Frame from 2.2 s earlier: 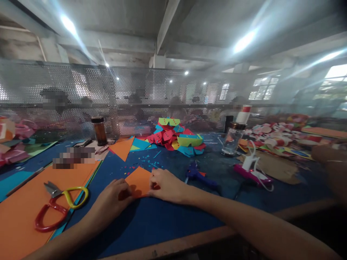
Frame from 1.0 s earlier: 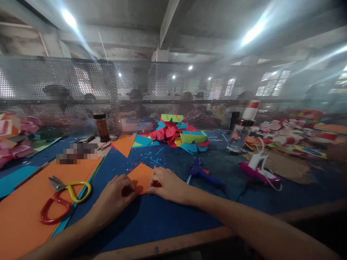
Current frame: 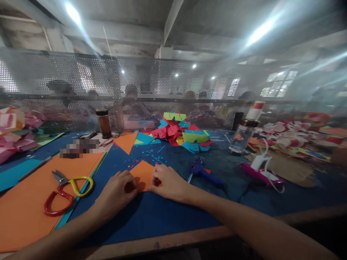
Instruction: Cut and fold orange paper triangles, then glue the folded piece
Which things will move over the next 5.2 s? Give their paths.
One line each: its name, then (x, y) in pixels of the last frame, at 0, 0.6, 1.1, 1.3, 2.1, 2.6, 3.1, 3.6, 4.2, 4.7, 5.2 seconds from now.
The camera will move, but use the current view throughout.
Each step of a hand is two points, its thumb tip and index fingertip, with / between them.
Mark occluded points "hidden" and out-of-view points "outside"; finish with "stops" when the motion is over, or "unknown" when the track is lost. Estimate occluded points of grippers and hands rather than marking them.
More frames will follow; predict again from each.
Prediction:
left hand: (135, 187)/(133, 190) (139, 187)/(147, 193) (139, 188)/(149, 192) (139, 189)/(150, 192) (139, 190)/(152, 191) stops
right hand: (148, 189)/(154, 186) (150, 188)/(155, 187) (152, 185)/(156, 185) (151, 189)/(155, 186) (154, 188)/(157, 187) (155, 188)/(159, 187) (159, 190)/(164, 186) (162, 188)/(166, 185) (168, 186)/(170, 185) (173, 185)/(173, 184) (178, 184)/(178, 184)

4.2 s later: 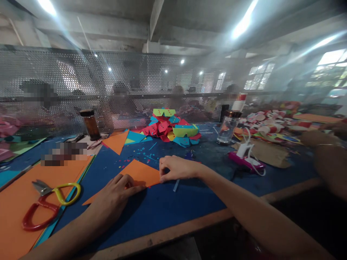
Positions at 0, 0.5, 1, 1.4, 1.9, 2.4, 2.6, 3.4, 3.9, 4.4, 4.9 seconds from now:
right hand: (160, 182)/(163, 180) (165, 180)/(165, 179) (170, 179)/(170, 178) (172, 178)/(172, 179) (171, 179)/(173, 178) (172, 180)/(175, 177) (173, 180)/(173, 177) (149, 183)/(151, 182) stops

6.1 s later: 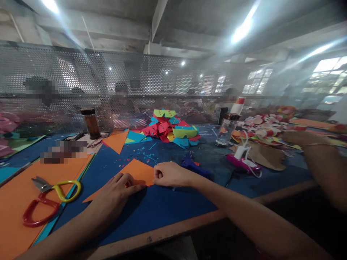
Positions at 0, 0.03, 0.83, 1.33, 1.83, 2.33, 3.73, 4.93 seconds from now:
left hand: (130, 189)/(146, 186) (130, 189)/(146, 186) (129, 189)/(146, 186) (130, 189)/(147, 186) (130, 189)/(146, 186) (129, 188)/(146, 186) (135, 184)/(133, 188) (130, 186)/(129, 189)
right hand: (156, 181)/(158, 182) (156, 181)/(159, 181) (161, 181)/(162, 181) (168, 180)/(166, 179) (173, 179)/(169, 179) (178, 171)/(171, 176) (142, 185)/(144, 184) (140, 185)/(145, 183)

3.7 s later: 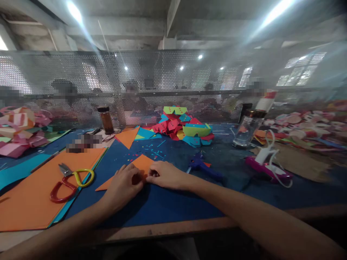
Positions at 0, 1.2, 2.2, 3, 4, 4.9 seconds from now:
left hand: (141, 179)/(139, 183) (136, 180)/(136, 182) (134, 179)/(132, 183) (128, 180)/(125, 185) (121, 182)/(121, 186) (125, 179)/(122, 184)

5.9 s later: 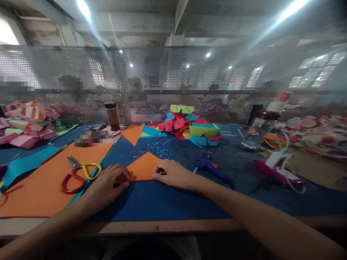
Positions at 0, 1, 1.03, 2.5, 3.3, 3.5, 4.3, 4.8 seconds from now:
left hand: (128, 179)/(127, 183) (124, 177)/(122, 181) (124, 177)/(121, 181) (112, 175)/(114, 177) (131, 176)/(127, 179) (131, 176)/(127, 179) (137, 176)/(131, 179) (140, 176)/(134, 177)

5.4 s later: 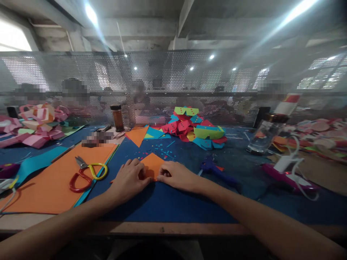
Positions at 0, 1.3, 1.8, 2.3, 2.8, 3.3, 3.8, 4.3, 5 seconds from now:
left hand: (151, 177)/(143, 176) (142, 178)/(138, 177) (137, 177)/(137, 177) (134, 177)/(136, 177) (135, 177)/(137, 177) (132, 176)/(137, 176) (129, 176)/(134, 176) (125, 176)/(131, 176) (119, 176)/(131, 174)

